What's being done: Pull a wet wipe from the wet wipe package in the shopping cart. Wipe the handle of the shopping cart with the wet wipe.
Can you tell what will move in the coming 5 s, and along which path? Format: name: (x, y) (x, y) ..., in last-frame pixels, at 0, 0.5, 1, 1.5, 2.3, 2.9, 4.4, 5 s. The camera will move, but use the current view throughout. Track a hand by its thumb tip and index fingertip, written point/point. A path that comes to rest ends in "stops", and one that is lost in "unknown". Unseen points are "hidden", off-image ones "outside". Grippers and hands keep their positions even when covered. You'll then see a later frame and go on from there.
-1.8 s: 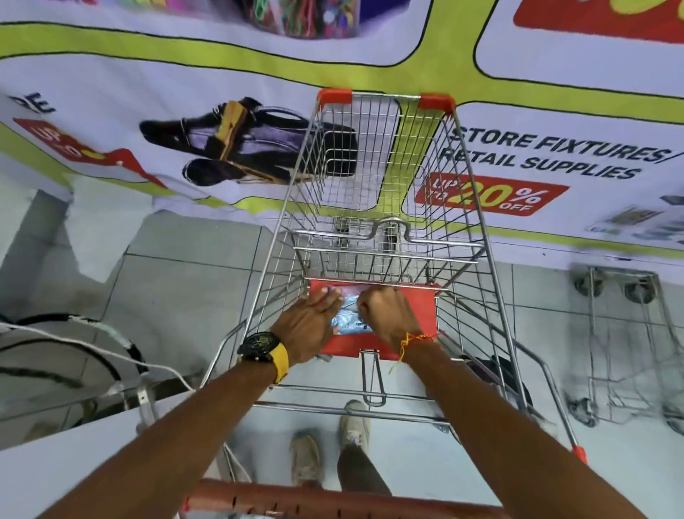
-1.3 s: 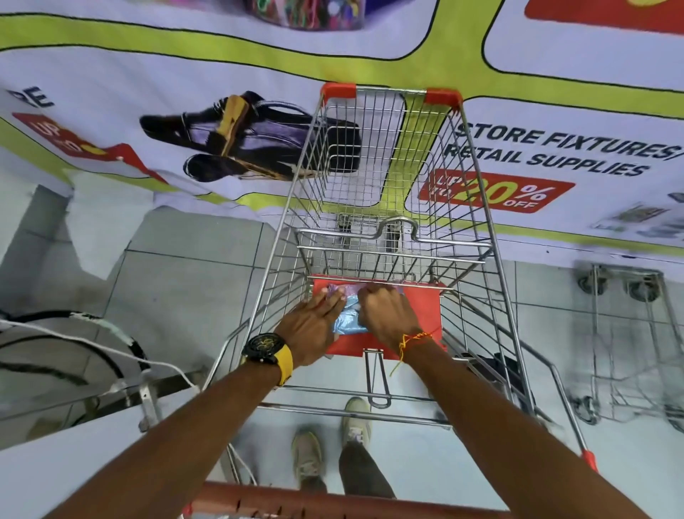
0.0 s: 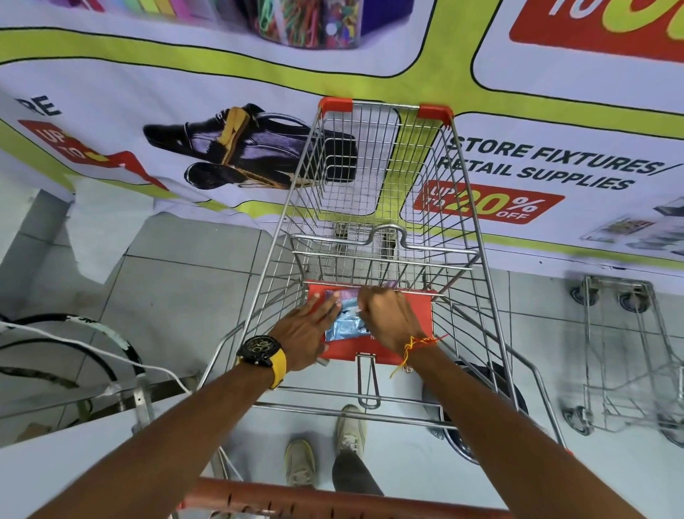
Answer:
white wet wipe: hidden (361, 308) (362, 308) (379, 299) (353, 344) outside outside outside
left hand: (329, 343)/(338, 300) (327, 345)/(336, 302) (325, 349)/(334, 303) (328, 349)/(335, 304) (324, 346)/(333, 311) (226, 480)/(240, 471) (196, 461)/(220, 392) (189, 444)/(206, 381)
right hand: (369, 304)/(365, 303) (361, 305)/(367, 304) (377, 302)/(378, 296) (398, 286)/(402, 291) (378, 312)/(376, 331) outside (250, 511)/(253, 474) (362, 500)/(361, 472)

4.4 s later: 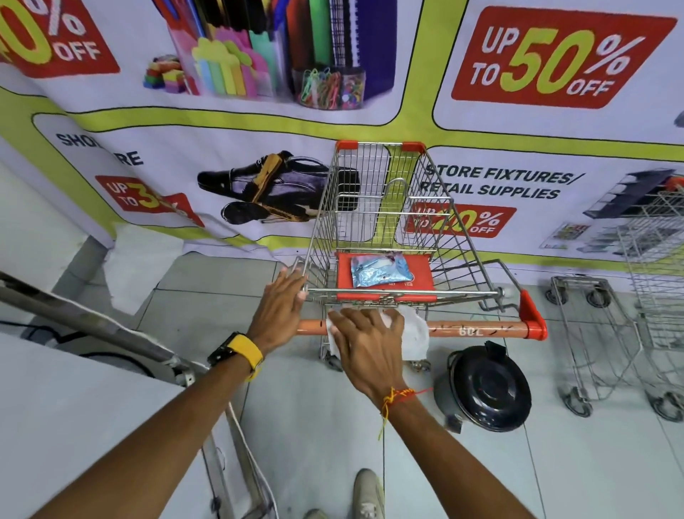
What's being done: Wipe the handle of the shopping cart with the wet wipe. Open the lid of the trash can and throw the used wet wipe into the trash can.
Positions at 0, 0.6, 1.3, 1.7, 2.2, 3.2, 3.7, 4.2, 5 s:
white wet wipe: (393, 333) (463, 338) (378, 334) (513, 337) (374, 333) (397, 333) (445, 328) (560, 309) (674, 359)
left hand: (306, 288)/(306, 274) (298, 287)/(297, 268) (298, 285)/(296, 265) (298, 282)/(298, 265) (294, 283)/(294, 264) (291, 282)/(291, 263) (301, 285)/(299, 261) (410, 283)/(389, 251) (623, 335)/(613, 301)
right hand: (337, 327)/(334, 314) (405, 321)/(401, 316) (318, 320)/(319, 312) (468, 316)/(458, 314) (317, 323)/(317, 316) (339, 318)/(337, 312) (395, 324)/(389, 308) (580, 322)/(568, 298) outside

